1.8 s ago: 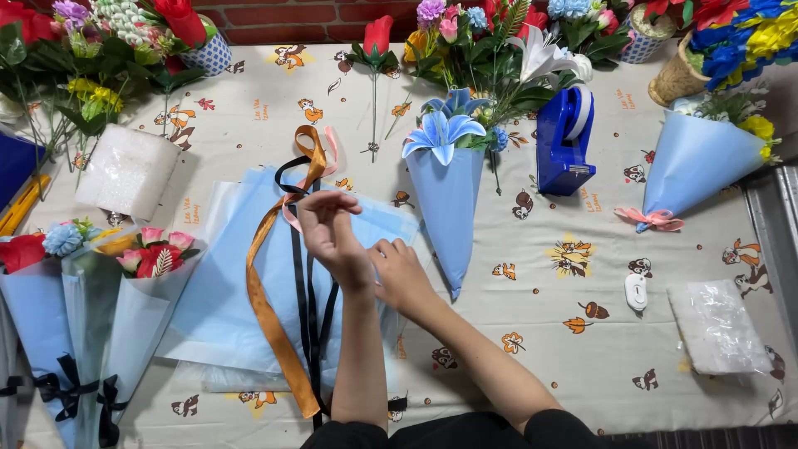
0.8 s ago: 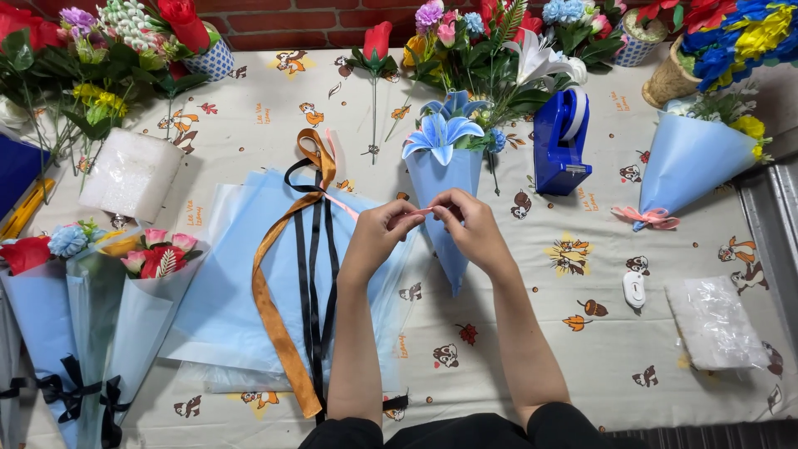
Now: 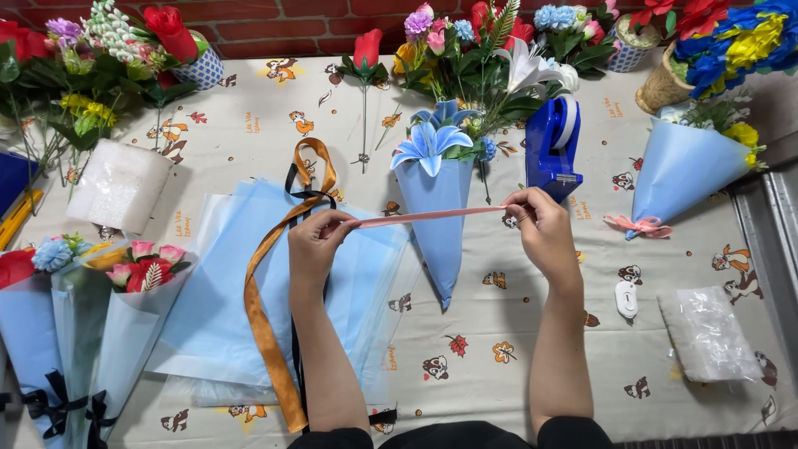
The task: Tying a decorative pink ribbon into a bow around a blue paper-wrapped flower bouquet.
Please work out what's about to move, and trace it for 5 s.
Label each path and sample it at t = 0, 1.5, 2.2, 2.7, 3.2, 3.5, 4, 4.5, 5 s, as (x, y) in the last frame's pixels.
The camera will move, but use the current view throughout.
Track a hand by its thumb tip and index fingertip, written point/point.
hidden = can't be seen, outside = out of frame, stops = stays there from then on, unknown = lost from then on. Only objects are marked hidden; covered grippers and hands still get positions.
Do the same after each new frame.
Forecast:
pink satin ribbon: (426, 215) (439, 254) (438, 257) (457, 249) (457, 309) (449, 310) (421, 313) (426, 329) (439, 302)
blue lily bouquet in blue paper cone: (436, 193) (436, 193) (436, 193) (436, 193) (436, 193) (436, 193) (435, 194) (439, 182) (436, 176)
left hand: (362, 221)/(357, 226) (413, 251)/(409, 253) (452, 252)/(455, 251) (429, 251)/(430, 252) (439, 315)/(430, 313) (438, 314)/(431, 310) (407, 309)/(403, 307) (420, 308)/(411, 307) (429, 271)/(435, 274)
right hand: (509, 202)/(502, 209) (466, 250)/(456, 238) (448, 258)/(442, 256) (500, 239)/(491, 233) (508, 260)/(502, 253) (458, 262)/(452, 256) (446, 318)/(428, 310) (451, 299)/(435, 295) (444, 285)/(442, 261)

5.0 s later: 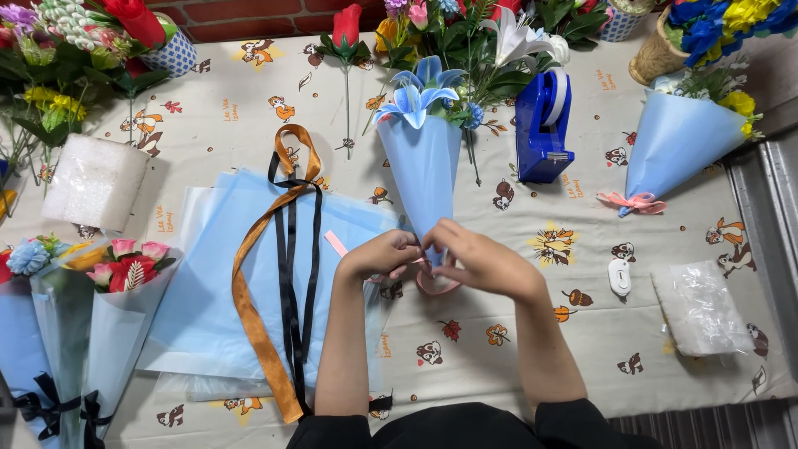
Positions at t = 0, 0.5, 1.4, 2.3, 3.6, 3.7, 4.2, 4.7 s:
pink satin ribbon: (430, 288) (437, 288) (453, 232) (462, 228) (449, 204) (446, 201) (448, 183) (442, 183)
left hand: (419, 257)/(425, 260) (422, 252)/(425, 253) (365, 213)/(369, 221) (424, 219)/(425, 208) (440, 192)/(455, 193) (440, 194)/(456, 198) (456, 195)/(460, 205) (445, 179)/(457, 185)
right hand: (433, 272)/(430, 247) (440, 270)/(424, 243) (516, 210)/(503, 206) (526, 195)/(514, 185) (441, 202)/(442, 200) (440, 195)/(440, 191) (449, 178)/(447, 173) (445, 212)/(446, 208)

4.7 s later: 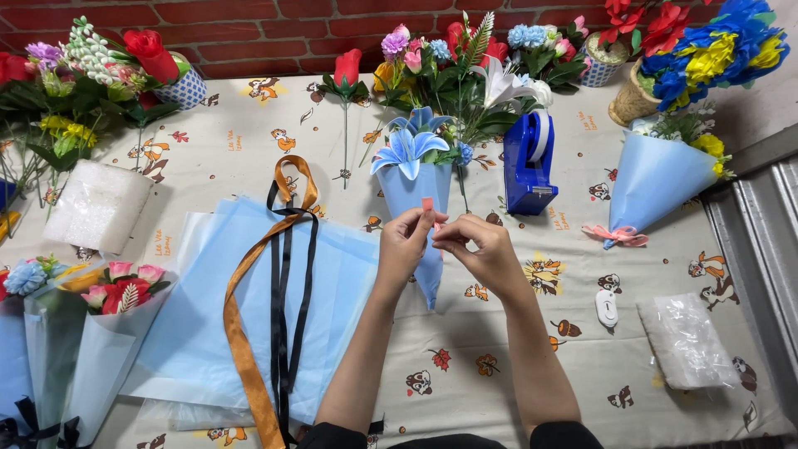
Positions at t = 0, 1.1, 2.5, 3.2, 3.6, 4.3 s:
pink satin ribbon: (430, 215) (444, 232) (426, 257) (423, 268) (428, 268) (442, 275)
left hand: (433, 210)/(445, 217) (448, 234)/(442, 232) (369, 236)/(368, 243) (380, 248)/(379, 253) (377, 250)/(377, 253) (423, 278)/(427, 290)
right hand: (433, 242)/(433, 238) (436, 233)/(428, 219) (461, 220)/(447, 216) (449, 257)/(441, 250) (453, 268)/(450, 260) (454, 274)/(454, 270)

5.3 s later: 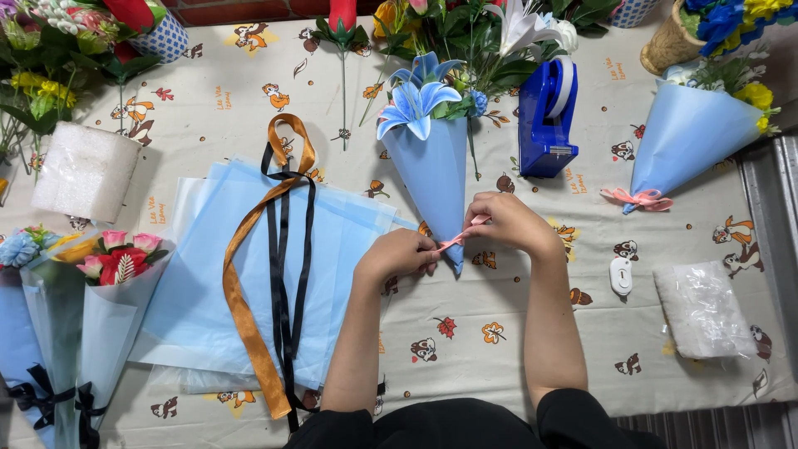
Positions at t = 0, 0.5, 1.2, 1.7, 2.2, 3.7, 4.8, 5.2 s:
pink satin ribbon: (454, 241) (456, 241) (458, 236) (465, 227) (452, 229) stops
left hand: (436, 257)/(435, 272) (438, 265)/(432, 283) (441, 263)/(432, 281) (450, 257)/(439, 265) (429, 261)/(416, 270) (446, 235)/(441, 229) (433, 226)/(432, 230) (445, 244)/(440, 238)
right hand: (465, 236)/(471, 234) (462, 237)/(470, 230) (475, 216)/(482, 216) (475, 195)/(483, 197) (467, 202)/(476, 204) (468, 183)/(480, 214) (456, 197)/(469, 217) (451, 227)/(463, 216)

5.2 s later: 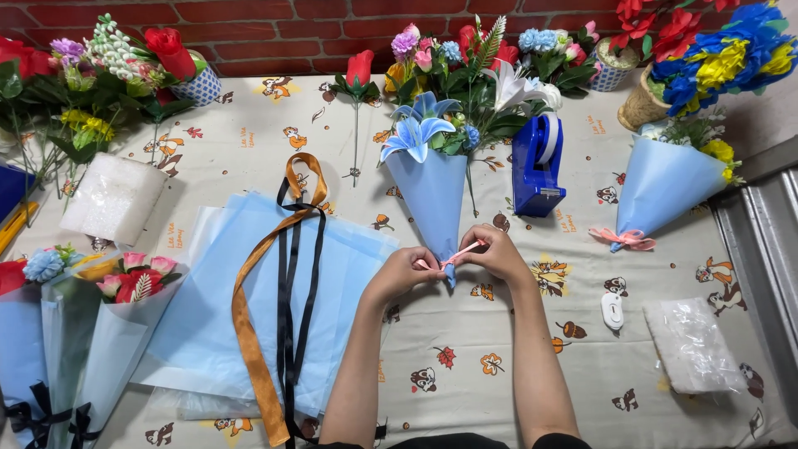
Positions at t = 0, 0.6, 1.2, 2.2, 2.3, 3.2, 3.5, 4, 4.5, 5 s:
pink satin ribbon: (448, 262) (451, 259) (456, 254) (459, 254) (460, 254) (467, 253) (468, 251) (461, 251) (458, 252) (455, 251)
left hand: (445, 277)/(440, 271) (440, 271)/(443, 288) (442, 276)/(441, 296) (445, 272)/(445, 255) (438, 265)/(438, 258) (459, 262)/(450, 254) (461, 266)/(457, 259) (444, 250)/(444, 253) stops
right hand: (451, 262)/(462, 252) (458, 245)/(473, 253) (464, 231)/(480, 242) (469, 231)/(484, 244) (469, 231)/(484, 244) (470, 228)/(482, 242) (468, 227)/(479, 241) (479, 222)/(489, 230) (501, 218)/(495, 221) (466, 237)/(475, 237)

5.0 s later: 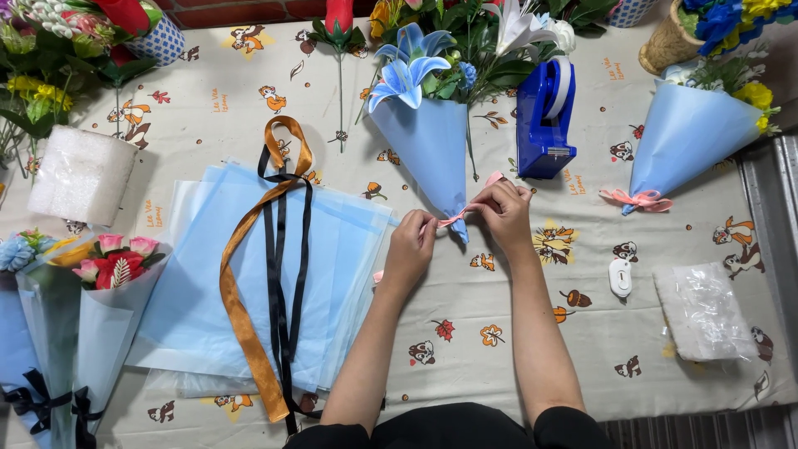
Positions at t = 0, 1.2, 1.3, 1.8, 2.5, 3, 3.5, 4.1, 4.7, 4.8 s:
pink satin ribbon: (451, 220) (442, 214) (442, 215) (445, 212) (438, 210) (438, 213) (436, 209) (439, 215) stops
left hand: (435, 219)/(436, 225) (439, 217)/(443, 213) (440, 216)/(444, 212) (440, 216)/(446, 214) (429, 214)/(435, 210) (433, 211)/(441, 209) (426, 210)/(434, 207) (434, 213)/(438, 210) (436, 220)/(442, 216) (439, 221)/(441, 217)
right hand: (463, 204)/(473, 204) (446, 210)/(456, 208) (444, 211)/(453, 209) (468, 197)/(465, 193) (447, 216)/(450, 201) (441, 215)/(442, 211) (448, 207)/(448, 203) (439, 218)/(440, 216) stops

